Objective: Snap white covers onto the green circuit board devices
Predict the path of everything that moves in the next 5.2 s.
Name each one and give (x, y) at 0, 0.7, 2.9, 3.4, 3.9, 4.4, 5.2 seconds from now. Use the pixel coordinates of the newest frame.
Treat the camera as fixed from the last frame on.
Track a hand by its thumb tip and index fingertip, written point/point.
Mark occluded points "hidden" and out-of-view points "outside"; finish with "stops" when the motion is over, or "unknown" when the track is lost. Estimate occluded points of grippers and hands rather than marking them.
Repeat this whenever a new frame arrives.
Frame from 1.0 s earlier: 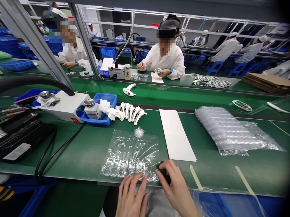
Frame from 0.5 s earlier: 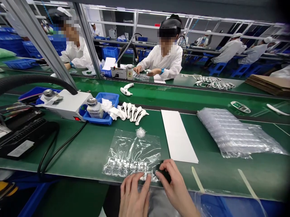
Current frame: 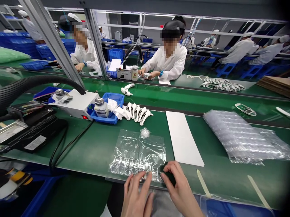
white device body with green circuit board: (246, 110) (246, 110) (246, 110) (213, 87) (176, 144) (149, 159) (135, 158)
left hand: (147, 188)/(151, 174) (136, 186)/(138, 177) unknown
right hand: (164, 173)/(165, 175) (156, 139)/(154, 141) (192, 106)/(193, 106) (204, 99)/(206, 98) (176, 129)/(169, 135) (159, 154)/(158, 160) (155, 148)/(158, 157)

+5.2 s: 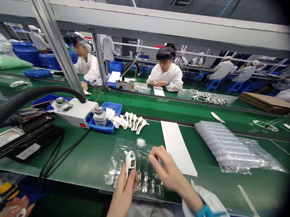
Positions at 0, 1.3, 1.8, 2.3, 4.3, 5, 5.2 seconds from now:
white device body with green circuit board: (130, 165) (137, 185) (136, 184) (136, 183) hidden (118, 204) (117, 205)
white plastic cover: (217, 118) (217, 118) (217, 118) (217, 118) (164, 111) (126, 204) (125, 208)
left hand: (136, 167)/(136, 167) (143, 178)/(146, 178) (133, 170)/(148, 191) (136, 173)/(145, 189) unknown
right hand: (149, 156)/(153, 165) (143, 164)/(136, 162) (146, 168)/(140, 163) (141, 176)/(144, 186) (172, 112)/(171, 113) (147, 172)/(148, 178) (147, 173)/(148, 181)

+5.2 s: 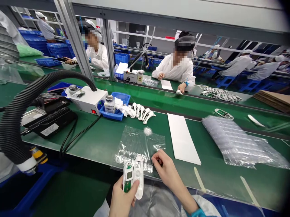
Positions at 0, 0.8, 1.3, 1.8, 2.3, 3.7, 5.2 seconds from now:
white device body with green circuit board: (128, 177) (129, 181) (130, 181) (128, 182) (111, 184) (38, 196) (117, 175)
white plastic cover: (139, 176) (142, 178) (141, 178) (139, 179) (115, 180) outside (113, 176)
left hand: (140, 178)/(136, 184) (145, 181)/(139, 189) (144, 181)/(139, 187) (143, 182)/(137, 188) (124, 183)/(122, 181) (26, 188)/(51, 181) (122, 176)/(123, 166)
right hand: (153, 157)/(154, 163) (148, 162)/(149, 170) (148, 162)/(149, 170) (143, 166)/(149, 169) (121, 175)/(121, 178) (49, 173)/(48, 187) (119, 193)/(119, 174)

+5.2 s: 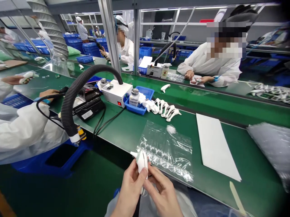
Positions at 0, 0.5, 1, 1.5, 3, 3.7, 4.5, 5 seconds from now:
white device body with green circuit board: (141, 164) (170, 188) (192, 181) (203, 150) (193, 178) (192, 178) (185, 109) (182, 94)
white plastic cover: (145, 164) (176, 191) (197, 183) (206, 152) (194, 178) (194, 178) (187, 109) (182, 93)
right hand: (143, 180)/(142, 164) (187, 185)/(169, 172) (214, 180)/(203, 166) (222, 163)/(220, 165) (211, 166)/(210, 173) (206, 168)/(197, 161) (201, 103)/(196, 106) (171, 111)/(174, 111)

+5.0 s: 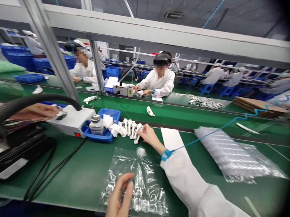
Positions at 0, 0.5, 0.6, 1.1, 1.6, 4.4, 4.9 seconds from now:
white device body with green circuit board: (139, 135) (143, 140) (145, 142) (93, 181) (78, 178) hidden (149, 206)

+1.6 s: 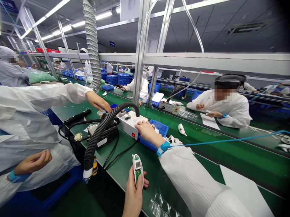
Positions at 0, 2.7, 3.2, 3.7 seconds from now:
white device body with green circuit board: (138, 171) hidden outside outside
right hand: (139, 130)/(137, 130) outside outside outside

